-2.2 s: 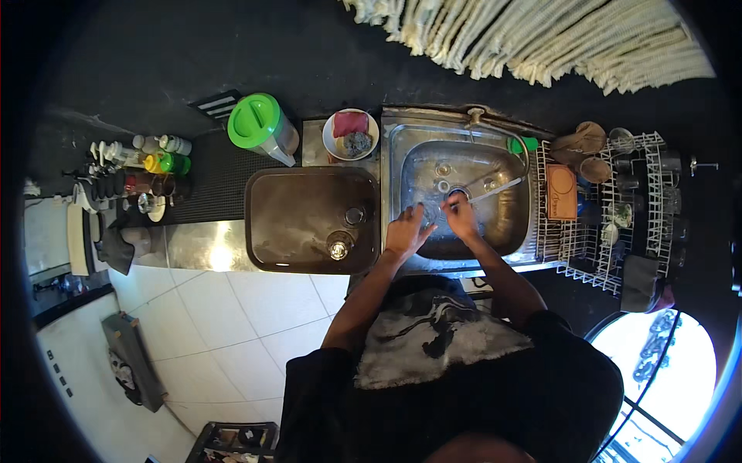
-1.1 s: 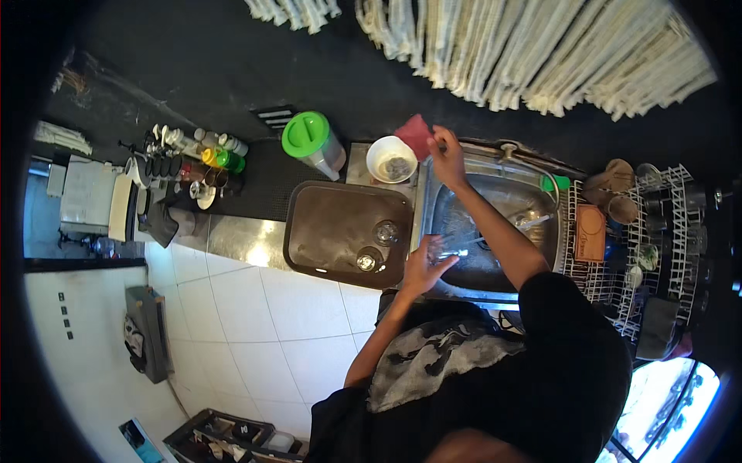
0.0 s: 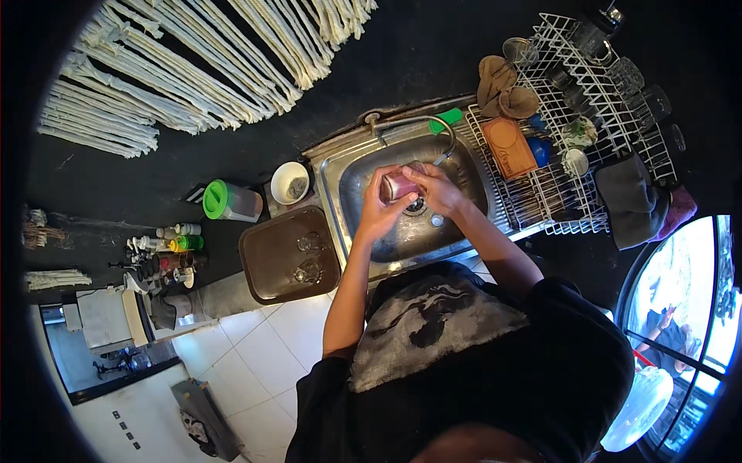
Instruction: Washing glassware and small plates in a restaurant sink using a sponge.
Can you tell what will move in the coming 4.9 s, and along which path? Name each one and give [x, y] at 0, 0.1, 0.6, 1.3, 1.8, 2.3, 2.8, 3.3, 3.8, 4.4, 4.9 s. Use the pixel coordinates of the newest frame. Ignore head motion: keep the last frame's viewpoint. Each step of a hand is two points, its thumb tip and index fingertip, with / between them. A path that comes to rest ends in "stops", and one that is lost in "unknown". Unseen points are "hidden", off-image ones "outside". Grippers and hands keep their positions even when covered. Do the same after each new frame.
pink sponge: [405, 183] [403, 182] [396, 201] [392, 203] [391, 190] [400, 176] [410, 161] [404, 166] [398, 171] [429, 152] [418, 171]
clear glass cup: [395, 186] [394, 185] [388, 192] [386, 194] [387, 182] [387, 172] [377, 186] [386, 187] [395, 188] [407, 171] [396, 187]
left hand: [415, 196]/[399, 170] [414, 195]/[399, 170] [374, 177]/[389, 189] [370, 179]/[379, 179] [371, 158]/[374, 159] [387, 165]/[389, 164] [353, 166]/[379, 171] [352, 160]/[378, 155] [354, 162]/[387, 172] [391, 167]/[396, 170] [391, 182]/[400, 187]
right hand: [407, 170]/[400, 173] [405, 170]/[396, 172] [385, 213]/[385, 200] [381, 214]/[377, 198] [379, 192]/[374, 183] [383, 190]/[381, 184] [411, 164]/[405, 151] [376, 173]/[369, 154] [398, 172]/[392, 156] [414, 149]/[425, 137] [391, 172]/[378, 166]

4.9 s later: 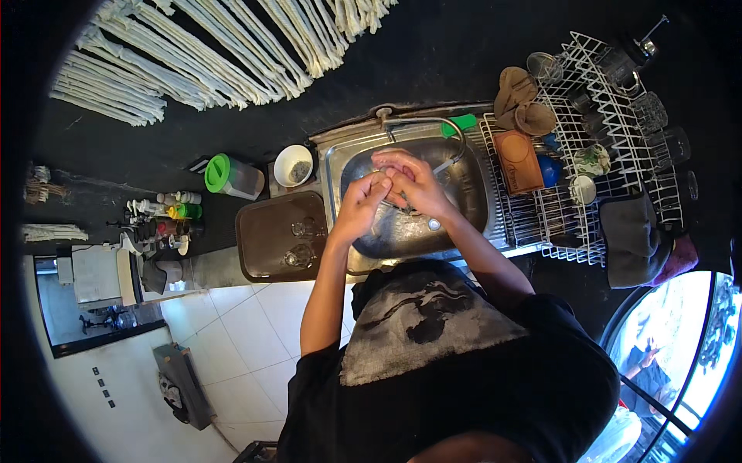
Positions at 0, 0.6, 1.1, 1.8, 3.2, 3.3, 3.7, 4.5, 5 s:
pink sponge: [420, 171] [407, 188] [366, 198] [286, 161] stops
clear glass cup: [394, 185] [402, 195] [375, 234] [390, 218] [411, 198] [413, 199] [411, 194] stops
left hand: [389, 179]/[398, 186] [391, 188]/[394, 196] [355, 224]/[362, 229] [383, 211]/[385, 215] [419, 190]/[410, 189] [421, 190]/[409, 191] [417, 191]/[416, 194] [404, 184]/[406, 187] [411, 184]/[411, 182]
right hand: [391, 169]/[378, 161] [403, 176]/[391, 176] [358, 188]/[361, 186] [383, 222]/[384, 208] [425, 187]/[415, 188] [428, 189]/[420, 190] [425, 193]/[421, 192] [416, 192]/[411, 189] [422, 188]/[416, 189]

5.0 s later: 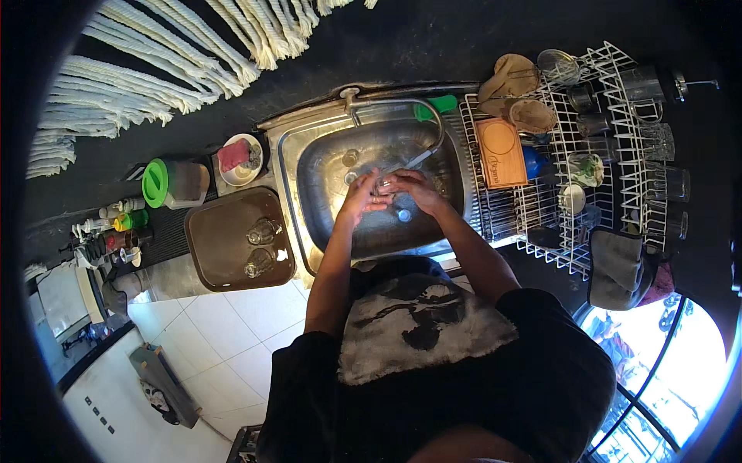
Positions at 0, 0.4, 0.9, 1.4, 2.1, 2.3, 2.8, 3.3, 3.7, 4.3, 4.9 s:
pink sponge: [233, 154] [233, 154] [233, 154] [233, 154] [233, 154] [233, 154] [233, 154] [233, 154] [233, 154] [247, 146] [247, 124]
clear glass cup: [384, 184] [384, 186] [379, 187] [367, 219] [232, 221] [239, 217] [232, 226] stops
small shot glass: [403, 215] [403, 215] [403, 215] [403, 211] [382, 204] [374, 201] [367, 203] [356, 207] [354, 217] [346, 234] [311, 243]
left hand: [381, 176]/[379, 171] [391, 179]/[389, 180] [392, 188]/[373, 188] [378, 224]/[354, 217] [232, 215]/[214, 223] [240, 212]/[220, 220] [228, 223]/[208, 228] [367, 218]/[356, 198] [366, 220]/[359, 212] [356, 239]/[346, 228] [324, 238]/[317, 235]
right hand: [394, 180]/[386, 180] [395, 181]/[391, 182] [400, 186]/[397, 184] [396, 223]/[401, 200] [385, 201]/[387, 201] [370, 194]/[374, 194] [373, 196]/[372, 199] [371, 191]/[369, 195] [372, 206]/[373, 207] [248, 158]/[244, 147] [250, 115]/[249, 121]

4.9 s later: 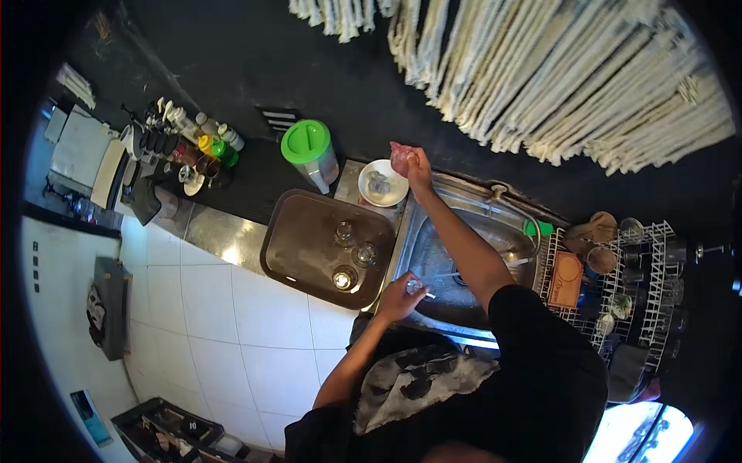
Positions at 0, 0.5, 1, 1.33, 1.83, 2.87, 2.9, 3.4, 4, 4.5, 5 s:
pink sponge: [401, 159] [483, 228] [530, 274] [512, 274] [507, 273] [506, 283] [504, 282] [468, 279] [441, 232] [501, 269] [459, 235]
small shot glass: [415, 287] [457, 258] [540, 276] [521, 275] [507, 265] [504, 274] [503, 274] [463, 279] [436, 267] [491, 276] [452, 265]
left hand: [429, 288]/[418, 283] [456, 252]/[453, 242] [528, 266]/[527, 257] [512, 250]/[503, 263] [491, 241]/[482, 254] [481, 250]/[487, 267] [480, 252]/[485, 268] [444, 260]/[450, 272] [427, 256]/[428, 257] [497, 281]/[491, 271] [460, 268]/[454, 268]
right hand: [408, 153]/[403, 157] [501, 221]/[490, 213] [539, 266]/[520, 265] [509, 286]/[508, 273] [518, 268]/[501, 263] [503, 294]/[505, 272] [500, 295]/[501, 273] [470, 288]/[471, 271] [441, 241]/[440, 234] [502, 274]/[496, 259] [466, 266]/[456, 263]

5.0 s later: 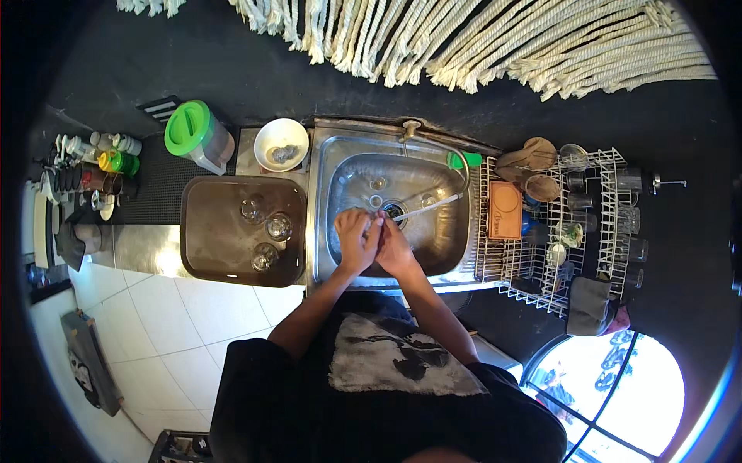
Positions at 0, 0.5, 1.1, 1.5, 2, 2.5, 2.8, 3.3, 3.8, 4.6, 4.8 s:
pink sponge: [374, 184] [322, 158] [271, 135] stops
small shot glass: [369, 222] [322, 202] [378, 224] [390, 221] [390, 224] [384, 224] [387, 220] [396, 222] [397, 217] [363, 236] [350, 249]
small shot glass: hidden hidden hidden hidden hidden hidden hidden [418, 200] [419, 208] [421, 220] [420, 219]
left hand: [382, 220]/[376, 221] [330, 203]/[320, 205] [382, 234]/[379, 226] [386, 234]/[383, 227] [387, 232]/[388, 219] [381, 214]/[384, 220] [386, 224]/[387, 216] [390, 217]/[397, 215] [392, 218]/[394, 213] [373, 246]/[362, 235] [358, 253]/[345, 245]
right hand: [390, 216]/[379, 214] [345, 145]/[330, 147] [382, 223]/[384, 224] [387, 221]/[394, 216] [393, 224]/[405, 215] [394, 213]/[390, 210] [408, 206]/[396, 203] [407, 213]/[398, 209] [407, 213]/[398, 210] [417, 218]/[428, 205] [416, 218]/[420, 204]

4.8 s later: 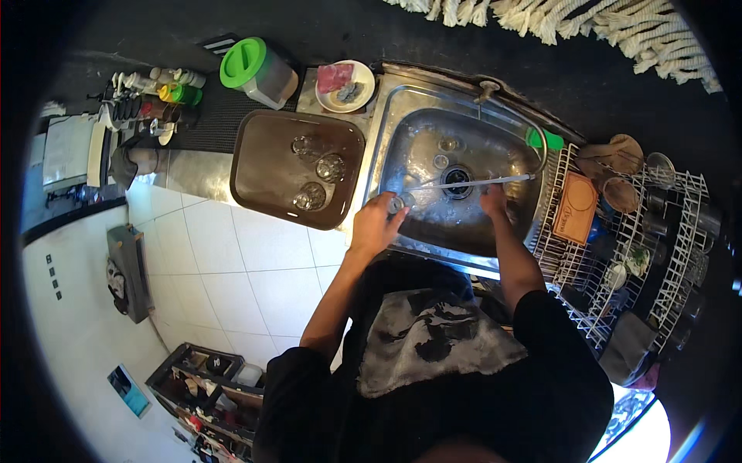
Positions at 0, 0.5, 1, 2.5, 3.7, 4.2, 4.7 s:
pink sponge: [334, 78] [334, 78] [334, 78] [334, 78] [344, 69] [469, 140] [525, 186]
small shot glass: [398, 204] [377, 216] [274, 178] [285, 180] stops
small shot glass: [487, 191] [460, 201] [447, 185] [430, 203] [421, 213] [398, 187] [418, 187]
left hand: [405, 210]/[393, 198] [377, 222]/[367, 208] [284, 177]/[271, 175] [433, 205]/[426, 193] [433, 218]/[424, 207] [413, 192]/[403, 181] [428, 192]/[423, 183]
right hand: [483, 190]/[491, 175] [459, 194]/[455, 193] [442, 186]/[439, 182] [435, 195]/[433, 200] [349, 73]/[358, 63] [466, 143]/[467, 135] [516, 197]/[519, 190]

